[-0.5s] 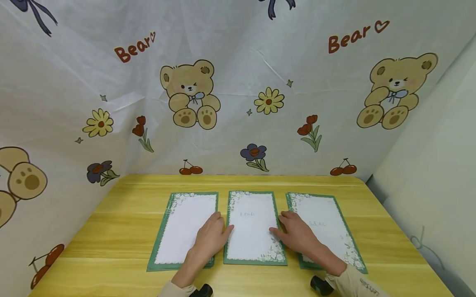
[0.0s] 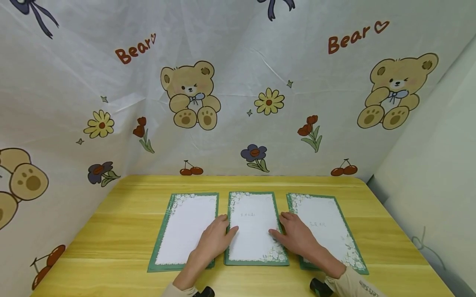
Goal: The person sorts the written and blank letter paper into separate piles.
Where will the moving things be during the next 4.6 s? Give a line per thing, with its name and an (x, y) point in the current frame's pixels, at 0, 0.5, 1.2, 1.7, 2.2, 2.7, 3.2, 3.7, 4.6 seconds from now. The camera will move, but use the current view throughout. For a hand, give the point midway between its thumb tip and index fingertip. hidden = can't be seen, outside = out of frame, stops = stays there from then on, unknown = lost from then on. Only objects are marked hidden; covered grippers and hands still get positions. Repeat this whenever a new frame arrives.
green-bordered letter paper with writing: (254, 228) (255, 226) (256, 227) (255, 216) (258, 215) (280, 219) (311, 221) (322, 223) (324, 233)
left hand: (235, 226) (236, 220) (234, 222) (228, 213) (232, 212) (255, 215) (284, 214) (298, 220) (299, 226)
right hand: (279, 225) (279, 221) (281, 218) (286, 211) (290, 208) (312, 213) (342, 216) (352, 219) (356, 227)

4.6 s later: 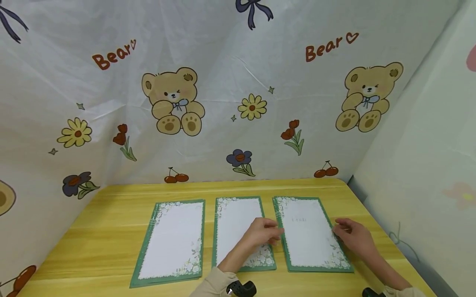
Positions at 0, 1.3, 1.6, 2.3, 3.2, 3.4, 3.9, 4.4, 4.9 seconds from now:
blank green-bordered letter paper: (242, 232) (242, 232) (242, 232) (242, 232) (238, 233) (239, 233) (240, 228) (241, 220) (239, 221)
left hand: (285, 228) (219, 223) (218, 227) (223, 230) (224, 222) (224, 222) (219, 221) (216, 215) (214, 215)
right hand: (338, 225) (273, 225) (270, 226) (267, 227) (265, 222) (266, 221) (272, 214) (273, 208) (271, 210)

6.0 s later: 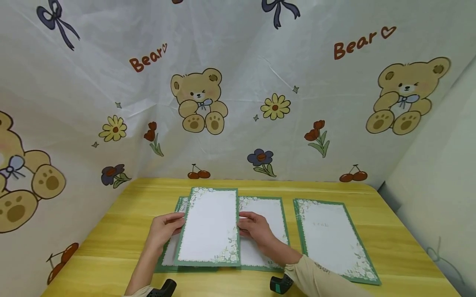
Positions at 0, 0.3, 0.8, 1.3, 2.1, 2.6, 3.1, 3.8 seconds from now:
blank green-bordered letter paper: (211, 226) (196, 229) (192, 234) stops
left hand: (186, 219) (173, 221) (170, 224) (172, 224) (172, 220) (185, 215) (224, 219) (238, 234)
right hand: (241, 220) (227, 222) (221, 225) (221, 223) (227, 221) (255, 214) (284, 217) (287, 232)

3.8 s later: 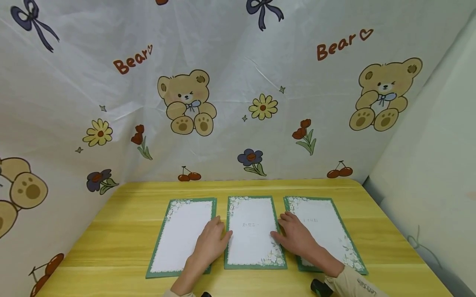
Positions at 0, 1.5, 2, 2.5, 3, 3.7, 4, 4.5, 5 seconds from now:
green-bordered letter paper with writing: (254, 232) (253, 226) (255, 226) (269, 219) (312, 216) (321, 232) stops
left hand: (230, 234) (229, 222) (227, 218) (242, 213) (284, 211) (299, 229) (298, 230) (292, 226) (267, 216)
right hand: (278, 229) (280, 217) (283, 212) (299, 206) (341, 201) (349, 226) (348, 226) (346, 217) (321, 208)

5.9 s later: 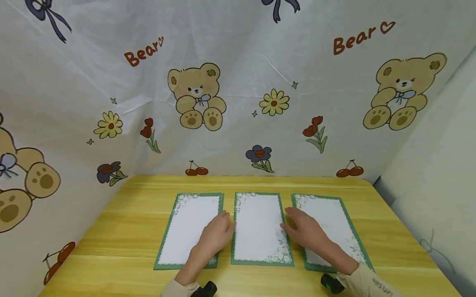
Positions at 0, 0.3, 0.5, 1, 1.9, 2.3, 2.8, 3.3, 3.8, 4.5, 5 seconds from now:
blank green-bordered letter paper: (260, 228) (260, 228) (260, 228) (263, 228) (263, 228) (262, 229) (262, 230) (261, 230) (260, 225) (261, 221) (262, 215)
left hand: (234, 221) (237, 225) (237, 235) (243, 224) (244, 224) (246, 225) (243, 214) (238, 212) (237, 212) (239, 209) (237, 206)

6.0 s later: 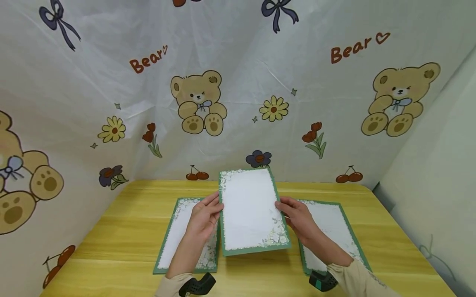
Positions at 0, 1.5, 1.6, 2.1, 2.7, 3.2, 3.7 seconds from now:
blank green-bordered letter paper: (251, 210) (189, 229) (189, 229) (192, 234) stops
left hand: (223, 199) (169, 209) (169, 209) (167, 219) (174, 226) (176, 223) (182, 215)
right hand: (280, 203) (216, 221) (216, 222) (216, 226) (220, 227) (219, 228) (222, 226)

